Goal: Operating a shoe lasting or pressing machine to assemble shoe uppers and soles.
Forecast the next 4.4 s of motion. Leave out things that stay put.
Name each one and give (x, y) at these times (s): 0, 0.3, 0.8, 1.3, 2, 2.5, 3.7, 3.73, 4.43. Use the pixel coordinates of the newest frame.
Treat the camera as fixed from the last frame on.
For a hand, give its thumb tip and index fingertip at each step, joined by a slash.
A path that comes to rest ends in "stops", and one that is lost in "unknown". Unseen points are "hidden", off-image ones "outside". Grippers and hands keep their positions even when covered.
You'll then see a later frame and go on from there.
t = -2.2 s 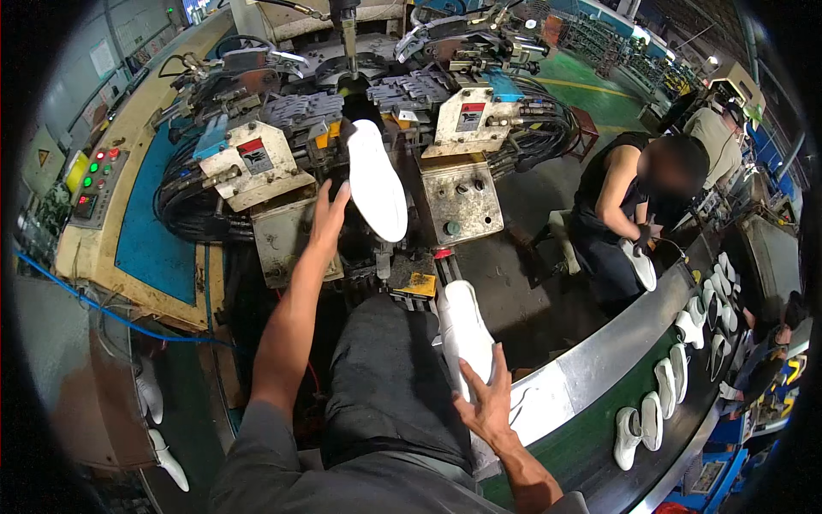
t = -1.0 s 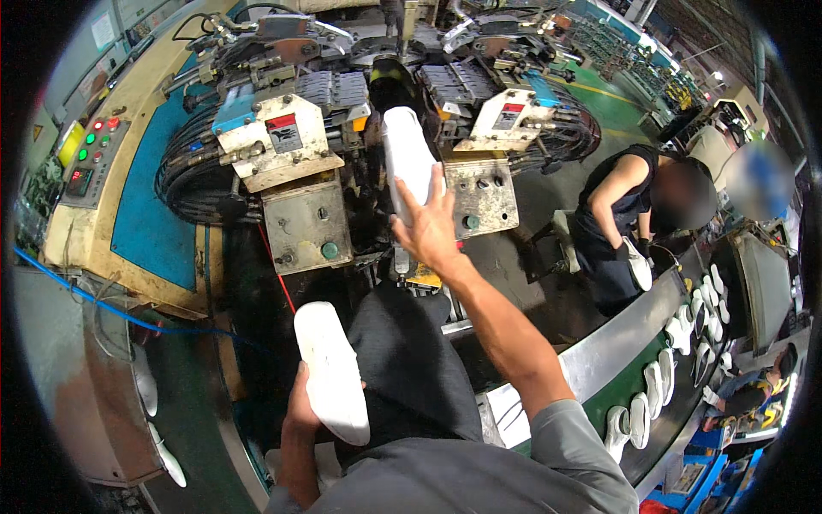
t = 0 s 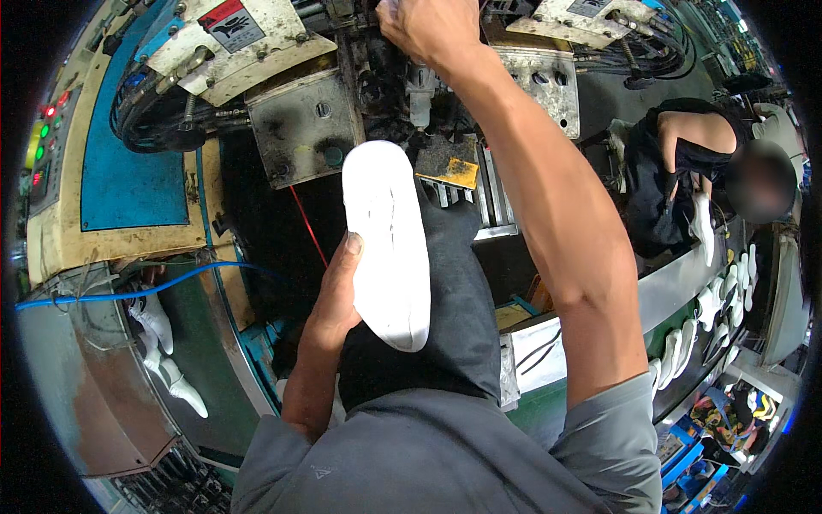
white lasted shoe: (387, 244) (387, 247) (420, 293) (214, 359) hidden hidden hidden hidden hidden
white lasted shoe with laces: (624, 406) (624, 406) (624, 406) (624, 406) (624, 406) (608, 398) (523, 401) (513, 400) (474, 383)
left hand: (352, 234)/(389, 218) (353, 236)/(378, 213) (412, 321)/(402, 257) (240, 370)/(209, 361) (411, 277)/(417, 259) (405, 275)/(413, 264) (521, 295)/(534, 261) (510, 287)/(519, 259) (451, 282)/(463, 252)
right hand: (397, 39)/outside (387, 76)/(411, 16) (457, 217)/(431, 198) (469, 262)/(466, 251) (557, 329)/(556, 321) (602, 405)/(617, 406) (529, 334)/(493, 322) (524, 330)/(486, 318) (476, 290)/(479, 261)

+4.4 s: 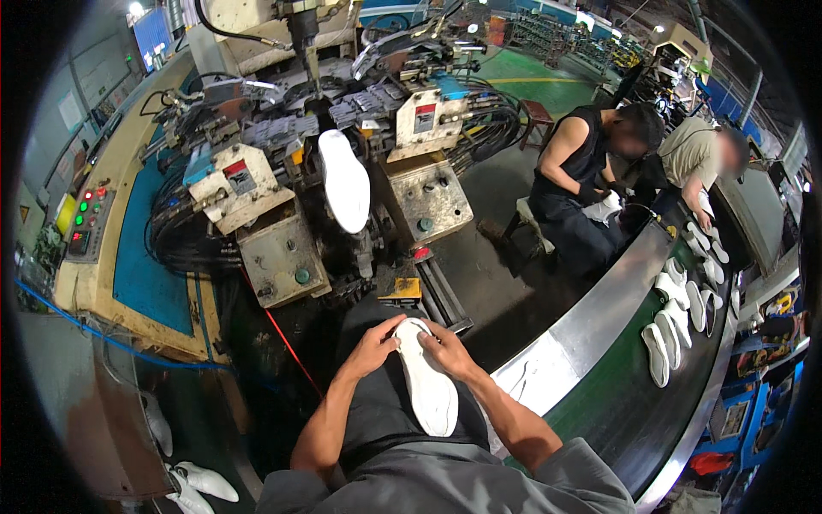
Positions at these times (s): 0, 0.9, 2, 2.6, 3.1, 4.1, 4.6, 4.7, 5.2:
white lasted shoe: (344, 180) (344, 180) (288, 298) (315, 370) (326, 374) (339, 297) (334, 341) (332, 357) (260, 471)
white lasted shoe with laces: (428, 378) (422, 370) (345, 160) (355, 173) (343, 181) (324, 150) stops
left hand: (401, 338)/(405, 316) (400, 319)/(397, 321) (272, 329)/(282, 305) (305, 390)/(311, 361) (316, 391)/(320, 363) (331, 323)/(330, 302) (335, 359)/(326, 332) (334, 372)/(323, 344) (268, 469)/(239, 465)
right hand: (420, 334)/(419, 320) (416, 395)/(419, 353) (357, 218)/(346, 183) (363, 224)/(362, 191) (345, 238)/(340, 200) (321, 180)/(325, 148) (326, 296)/(328, 283) (331, 300)/(321, 307) (330, 365)/(331, 365)

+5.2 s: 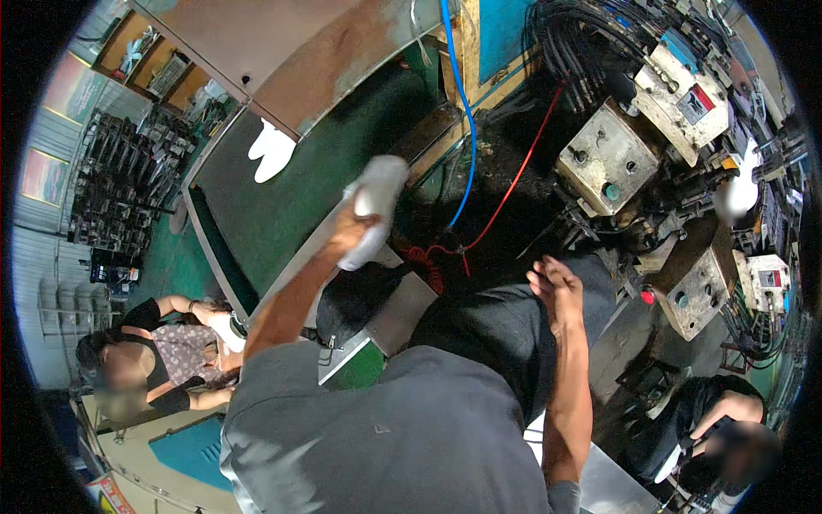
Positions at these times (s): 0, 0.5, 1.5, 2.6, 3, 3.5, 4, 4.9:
white lasted shoe: (372, 212) (268, 193) hidden hidden hidden hidden hidden hidden
white lasted shoe with laces: outside outside outside (506, 505) (559, 462) (613, 379) (596, 378) (598, 353)
left hand: (380, 220)/(364, 186) (298, 228)/(294, 217) (575, 354)/(580, 356) (585, 355)/(586, 359) (605, 429)/(621, 428) (588, 402)/(638, 367) (572, 392)/(625, 376) (615, 302)/(622, 298)
right hand: (550, 262)/(543, 259) (563, 292)/(557, 287) outside (496, 494)/(495, 513) (536, 459)/(545, 462) (580, 359)/(621, 362) (569, 353)/(607, 353) (541, 375)/(572, 356)

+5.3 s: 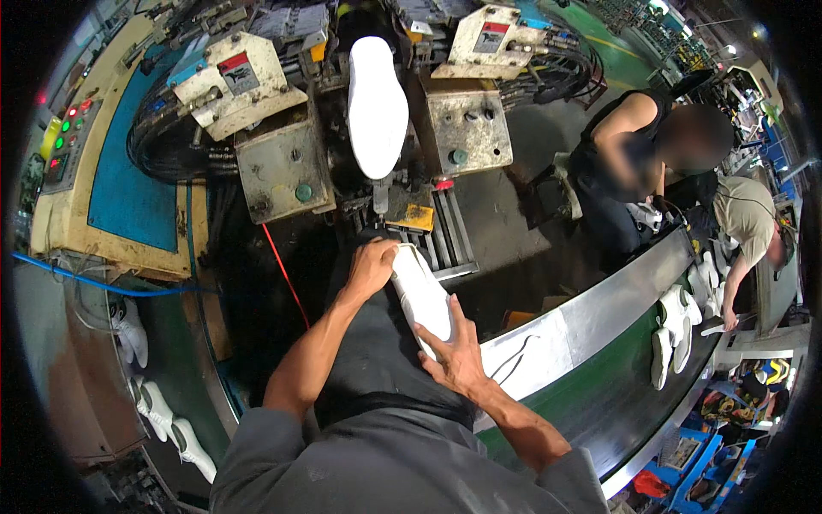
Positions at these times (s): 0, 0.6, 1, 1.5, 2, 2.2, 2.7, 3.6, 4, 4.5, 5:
white lasted shoe with laces: (376, 108) (363, 108) (294, 246) (309, 310) (335, 307) (344, 295) (358, 252) (234, 349) (203, 406) hidden hidden
white lasted shoe with laces: (423, 299) (430, 118) (379, 72) (373, 89) (367, 57) (362, 34) (360, 18) (369, 35) stops
left hand: (391, 250)/(396, 243) (346, 109)/(350, 92) (266, 274)/(280, 234) (289, 324)/(303, 300) (316, 321)/(323, 289) (324, 310)/(334, 279) (335, 272)/(345, 235) (238, 354)/(207, 343) (227, 434)/(208, 421) (223, 330)/(218, 321) (453, 334)/(462, 330)
right hand: (424, 356)/(419, 328) (422, 198)/(421, 155) (368, 135)/(366, 99) (355, 155)/(360, 110) (350, 121)/(354, 76) (343, 91)/(349, 49) (345, 63)/(347, 24) (380, 266)/(381, 261) (419, 261)/(416, 260) (444, 287)/(439, 280) (524, 446)/(523, 451)

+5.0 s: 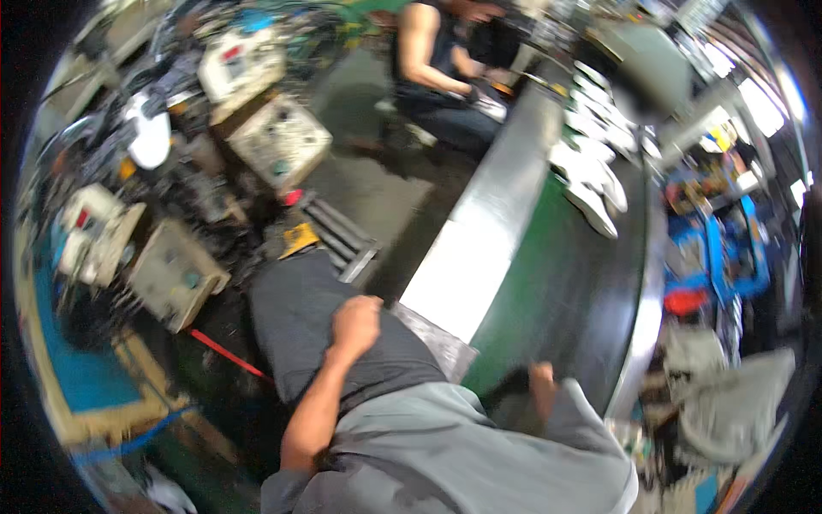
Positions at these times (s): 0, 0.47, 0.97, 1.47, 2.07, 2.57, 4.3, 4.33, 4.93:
white lasted shoe with laces: (149, 135) (149, 135) (149, 135) (149, 135) (154, 190) (223, 275) (261, 358) (255, 362) (199, 504)
metal lasting pliers: (413, 298) (413, 298) (413, 298) (420, 281) (306, 298) (331, 277) (304, 327) (303, 325) (301, 312)
left hand: (348, 316)/(353, 307) (345, 318)/(348, 309) (346, 313)/(351, 304) (257, 308)/(258, 293) (135, 186)/(148, 179) (232, 291)/(197, 270) (286, 364)/(256, 342) (281, 367)/(250, 345) (237, 508)/(210, 502)
right hand: (516, 350)/(520, 354) (500, 366)/(507, 368) (448, 296)/(461, 287) (423, 288)/(428, 289) (320, 326)/(315, 319) (354, 294)/(357, 286) (344, 318)/(335, 310) (345, 317)/(337, 310) (339, 305)/(338, 302)

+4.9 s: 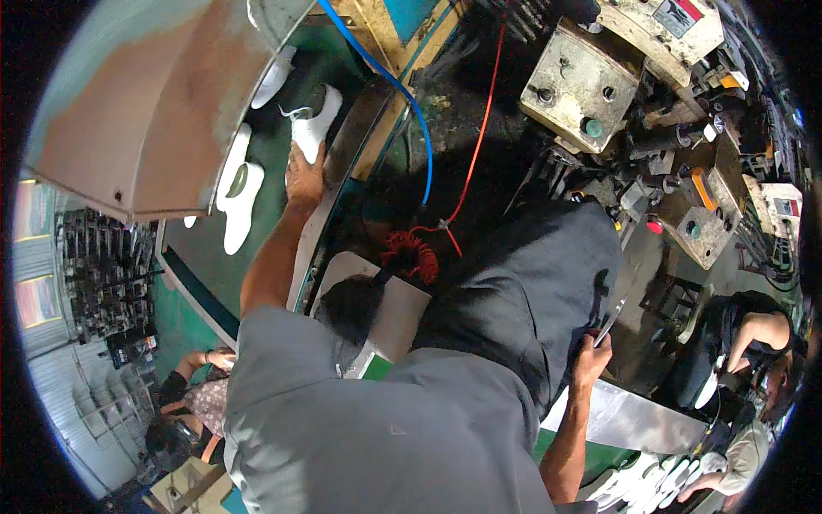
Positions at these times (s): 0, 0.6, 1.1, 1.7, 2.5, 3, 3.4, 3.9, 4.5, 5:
white lasted shoe with laces: (315, 125) (269, 97) hidden hidden hidden hidden hidden hidden hidden hidden
metal lasting pliers: (606, 325) (603, 323) (601, 377) (557, 407) stops
left hand: (317, 172)/(320, 139) (326, 150)/(315, 145) (593, 289)/(602, 293) (575, 343)/(583, 345) (574, 338)/(580, 341) (575, 343)/(578, 348) (579, 349)/(580, 352) (577, 346)/(577, 348) (556, 376)/(570, 380) (549, 377)/(565, 381)
right hand: (587, 336)/(588, 334) (586, 331)/(587, 330) (586, 373)/(581, 374) (533, 423)/(536, 429) (469, 411)/(478, 441) (468, 408)/(477, 436) (464, 405)/(473, 435) (462, 405)/(471, 434) (544, 455)/(553, 467) (563, 488)/(580, 486)

